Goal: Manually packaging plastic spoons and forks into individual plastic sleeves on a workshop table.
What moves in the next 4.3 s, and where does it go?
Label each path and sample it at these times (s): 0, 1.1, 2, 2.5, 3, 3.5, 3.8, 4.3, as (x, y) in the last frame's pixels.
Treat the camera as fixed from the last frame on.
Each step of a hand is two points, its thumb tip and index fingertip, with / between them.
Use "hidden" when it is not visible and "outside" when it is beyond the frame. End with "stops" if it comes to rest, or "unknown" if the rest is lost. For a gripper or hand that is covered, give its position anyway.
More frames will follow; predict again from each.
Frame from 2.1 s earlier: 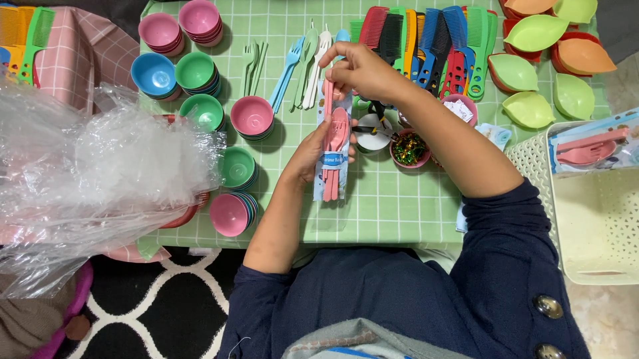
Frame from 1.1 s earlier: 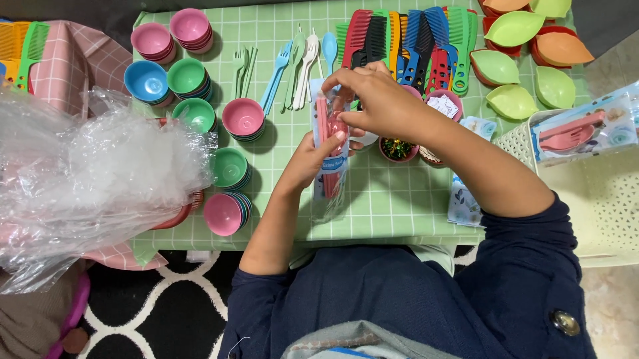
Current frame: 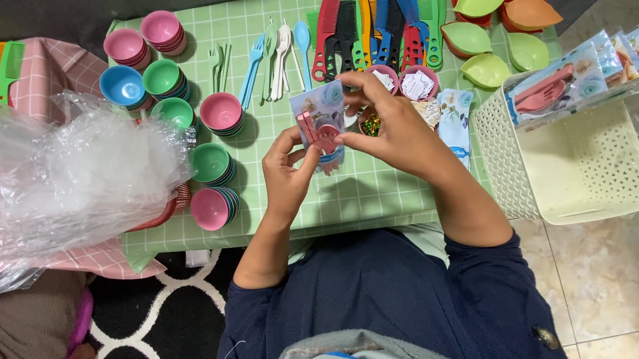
pink cutlery set in a clear sleeve with floral card: (321, 128) (335, 126) (326, 136) (320, 138) (319, 131) (327, 141) (326, 138) (333, 146)
left hand: (317, 145)/(319, 134) (325, 143)/(327, 134) (316, 144)/(315, 133) (310, 145)/(312, 133) (308, 140)/(305, 134) (315, 141)/(317, 131) (310, 140)/(312, 127) (313, 141)/(304, 113)
right hand: (334, 141)/(337, 81) (353, 122)/(357, 100) (342, 125)/(339, 121) (338, 117)/(334, 118) (343, 91)/(333, 67) (343, 111)/(333, 115) (341, 119)/(329, 112) (353, 115)/(344, 125)

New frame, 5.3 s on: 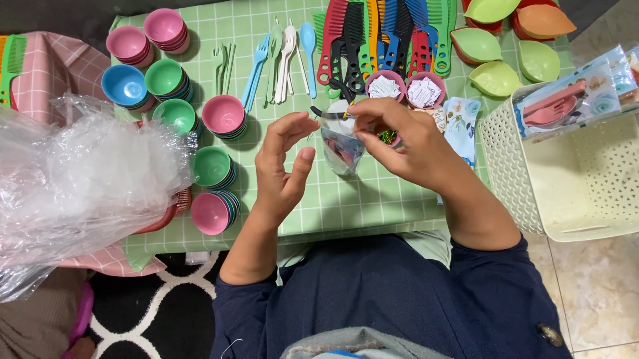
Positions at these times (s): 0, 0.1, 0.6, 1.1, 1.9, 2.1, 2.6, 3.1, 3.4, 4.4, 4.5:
pink cutlery set in a clear sleeve with floral card: (342, 148) (345, 147) (351, 136) (349, 137) (347, 137) (345, 137) (340, 132) (340, 143) (348, 143) (353, 145) (355, 144)
left hand: (308, 147)/(303, 115) (326, 150)/(309, 110) (343, 145)/(341, 135) (343, 145)/(347, 135) (337, 145)/(343, 131) (336, 142)/(339, 128) (328, 136)/(335, 123) (327, 136)/(330, 124) (334, 135)/(335, 122) (341, 130)/(343, 124) (343, 134)/(349, 128)
right hand: (359, 132)/(350, 112) (365, 130)/(359, 102) (360, 150)/(383, 91) (363, 137)/(368, 105) (363, 134)/(366, 99) (361, 133)/(364, 109) (357, 133)/(360, 124) (350, 146)/(359, 128) (366, 120)/(365, 117) (372, 125)/(371, 120) (375, 129)/(374, 126)

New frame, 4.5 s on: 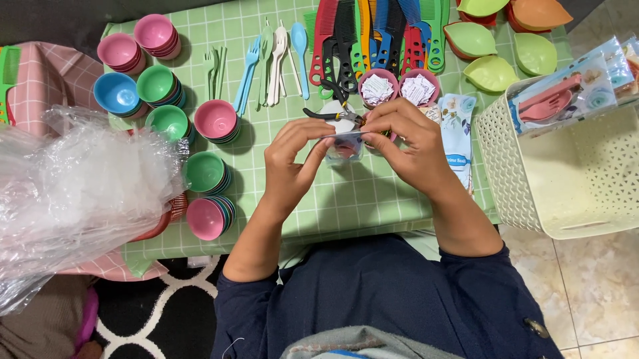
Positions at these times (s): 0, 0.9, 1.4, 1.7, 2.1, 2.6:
pink cutlery set in a clear sleeve with floral card: (344, 148) (349, 158) (363, 138) (363, 135) (371, 133) (381, 140)
left hand: (331, 138)/(337, 132) (326, 143)/(334, 140) (353, 150)/(356, 134) (350, 159)/(355, 140) (352, 165)/(359, 155) (356, 176)/(360, 173)
right hand: (364, 132)/(362, 129) (370, 143)/(368, 142) (377, 111)/(377, 109) (382, 101)/(375, 99) (395, 104)/(390, 103) (416, 120)/(411, 117)

